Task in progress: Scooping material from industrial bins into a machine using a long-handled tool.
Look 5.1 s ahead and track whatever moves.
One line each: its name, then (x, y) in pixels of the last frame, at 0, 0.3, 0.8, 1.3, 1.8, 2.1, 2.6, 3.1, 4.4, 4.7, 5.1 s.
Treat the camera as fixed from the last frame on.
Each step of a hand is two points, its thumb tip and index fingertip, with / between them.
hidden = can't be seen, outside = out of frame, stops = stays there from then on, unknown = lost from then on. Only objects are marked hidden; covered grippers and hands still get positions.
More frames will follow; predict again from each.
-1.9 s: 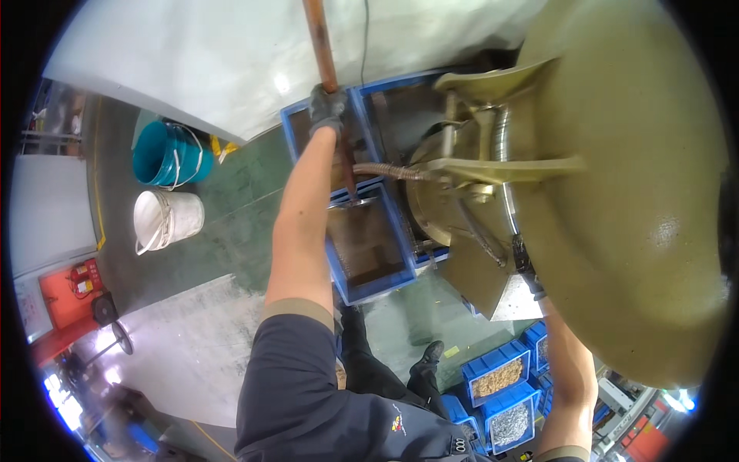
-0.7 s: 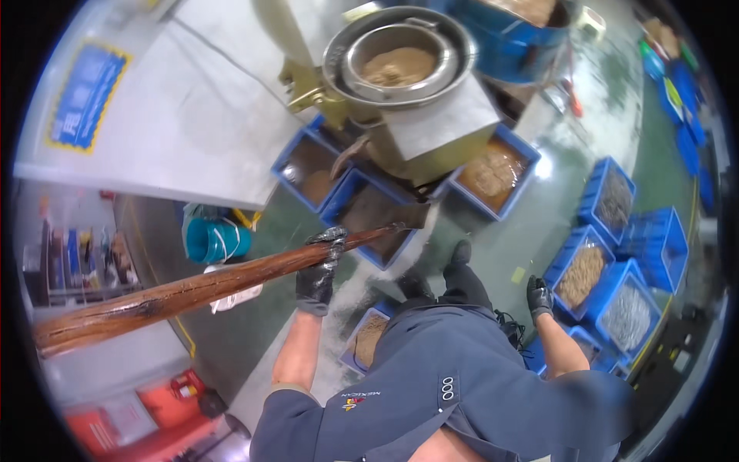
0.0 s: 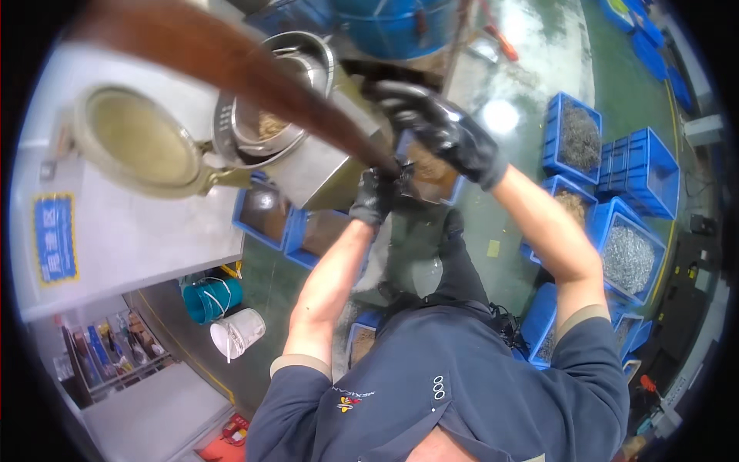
wooden-handled shovel: (346, 136) (384, 86) (382, 174) (368, 290) (348, 256) (356, 292) (393, 285) (401, 266) (431, 251) (428, 244) (430, 244)
left hand: (410, 176)/(405, 166) (428, 146)/(420, 142) (334, 228)/(325, 197) (302, 352)/(330, 326) (297, 314)/(292, 285) (303, 360)/(314, 339) (351, 370)/(352, 357) (363, 355)/(367, 349) (403, 359)/(404, 364) (404, 344)/(404, 350) (394, 348)/(403, 352)
right hand: (411, 127)/(398, 88) (388, 89)/(385, 73) (379, 197)/(375, 180) (368, 271)/(360, 262) (363, 244)/(352, 240) (359, 291)/(352, 287) (387, 316)/(382, 314) (423, 272)/(419, 265) (431, 217)/(429, 218) (431, 208)/(429, 208) (433, 219)/(429, 219)

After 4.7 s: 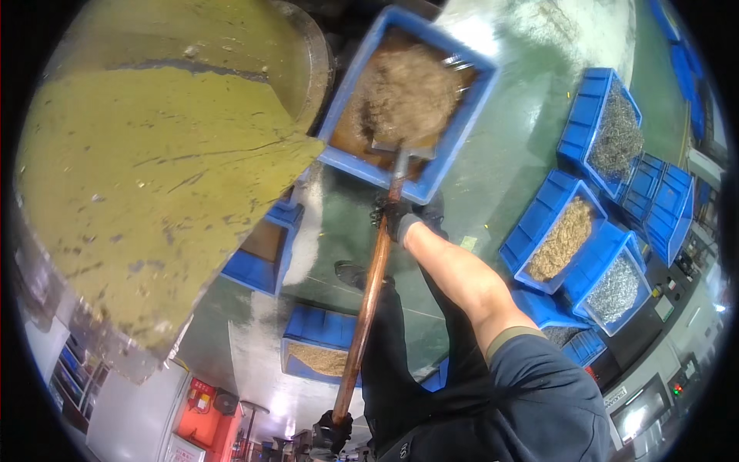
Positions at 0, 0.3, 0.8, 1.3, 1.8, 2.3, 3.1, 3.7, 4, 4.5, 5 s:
wooden-handled shovel: (376, 273) (380, 284) (385, 278) (384, 280) (388, 287) (379, 325) outside outside outside outside (169, 458)
left hand: (348, 418)/(348, 418) (338, 438)/(348, 435) (343, 414)/(340, 412) (348, 417)/(348, 417) (348, 425)/(350, 427) (339, 449)/(335, 444) outside outside outside outside outside
right hand: (382, 198)/(380, 199) (386, 223)/(379, 225) (384, 229)/(383, 226) (388, 223)/(383, 223) (390, 233)/(385, 233) (374, 268)/(374, 265) (336, 380)/(335, 392) (332, 382)/(342, 405) (181, 406)/(197, 433) unknown

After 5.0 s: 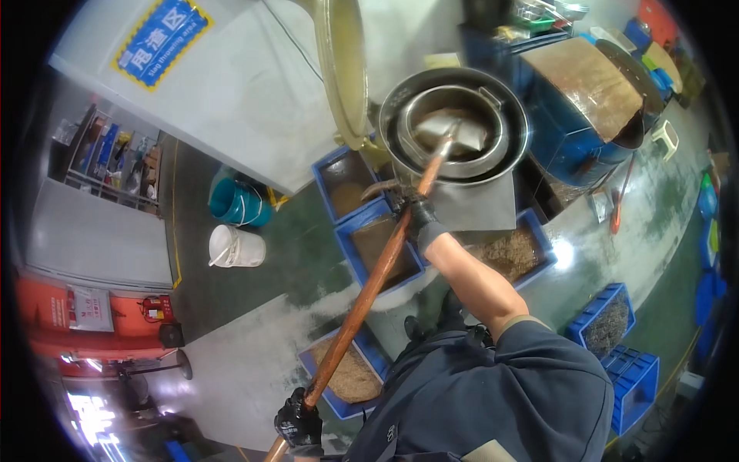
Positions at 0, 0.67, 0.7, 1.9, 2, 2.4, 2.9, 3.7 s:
wooden-handled shovel: (386, 261) (379, 279) (380, 279) (487, 238) (517, 225) (587, 228) (566, 260) (463, 334)
left hand: (309, 402)/(305, 393) (314, 386)/(311, 382) (313, 385)/(310, 381) (502, 214)/(504, 214) (532, 198)/(534, 200) (634, 193)/(630, 188) (592, 247)/(600, 243) (405, 333)/(413, 316)
right hand: (400, 188)/(400, 192) (395, 194)/(388, 199) (397, 196)/(391, 201) (499, 255)/(492, 255) (507, 252)/(517, 241) (566, 216)/(561, 211) (547, 260)/(547, 255) (458, 304)/(457, 289)

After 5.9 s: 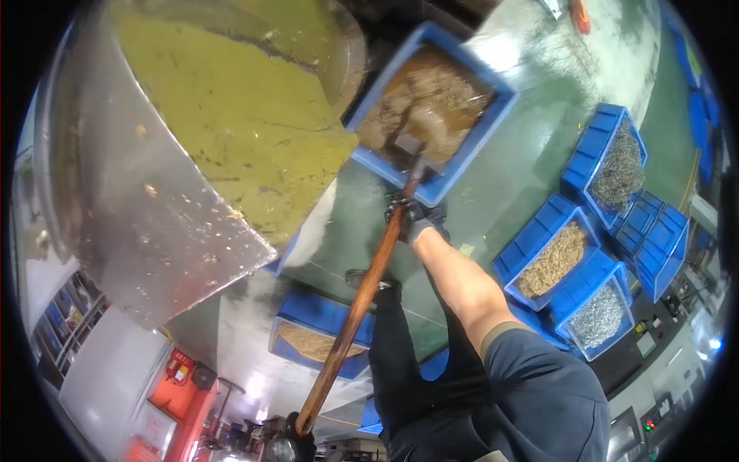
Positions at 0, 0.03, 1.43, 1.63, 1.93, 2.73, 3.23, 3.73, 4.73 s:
wooden-handled shovel: (378, 266) (377, 265) (380, 274) (379, 284) (361, 337) outside outside outside outside
left hand: (304, 431)/(296, 418) (306, 427)/(298, 414) (330, 393)/(328, 388) (328, 402)/(326, 396) (294, 437)/(293, 433) outside outside outside outside
right hand: (401, 190)/(394, 193) (400, 192)/(394, 195) (384, 224)/(385, 223) (383, 232)/(385, 230) (376, 267)/(378, 263) (312, 400)/(319, 409) (296, 407)/(297, 422) (311, 393)/(299, 398) (145, 423)/(165, 447)

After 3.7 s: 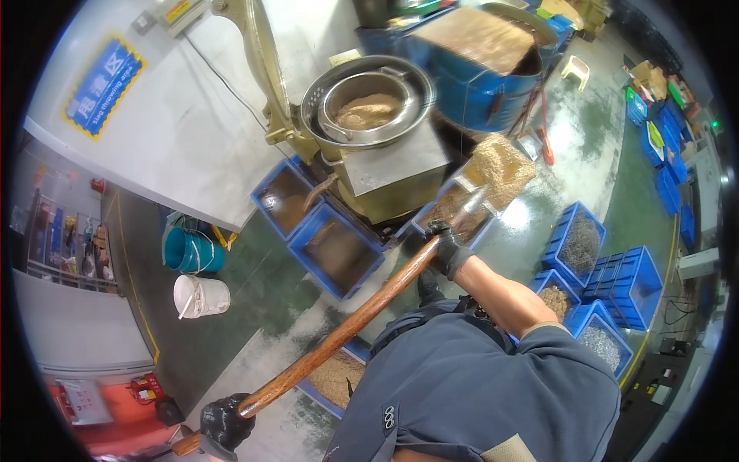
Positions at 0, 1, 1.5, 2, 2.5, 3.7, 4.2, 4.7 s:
wooden-handled shovel: (387, 296) (363, 258) (327, 203) (314, 211) (301, 211) (338, 241) (374, 289) (416, 218)
left hand: (252, 410)/(250, 404) (243, 416)/(237, 401) (304, 411)/(289, 398) (278, 420)/(262, 403) outside/(192, 453) (289, 433)/(284, 432) (278, 341)/(277, 329) (425, 198)/(429, 186)
right hand: (433, 222)/(428, 225) (401, 174)/(405, 179) (327, 137)/(325, 150) (314, 144)/(313, 150) (306, 160)/(300, 174) (347, 188)/(326, 194) (405, 253)/(399, 256) (420, 215)/(405, 216)

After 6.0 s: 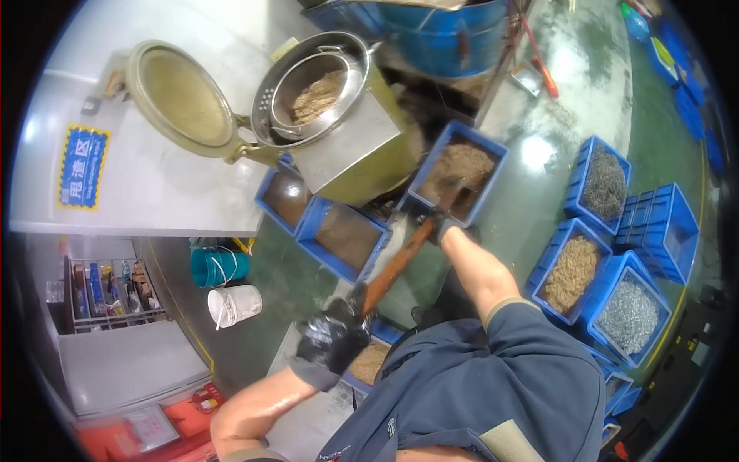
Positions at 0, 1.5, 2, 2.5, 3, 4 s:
wooden-handled shovel: (401, 259) (438, 230) (441, 240) (443, 253) (432, 268) (357, 308)
left hand: (362, 317)/(354, 294) (391, 323)/(387, 320) (394, 325)/(391, 327) (392, 346)/(389, 343) (366, 380)/(365, 375) (268, 415)/(270, 406)
right hand: (433, 205)/(422, 209) (448, 201)/(444, 206) (447, 211)/(446, 213) (447, 225)/(445, 224) (434, 238)/(435, 237) (395, 227)/(397, 236)

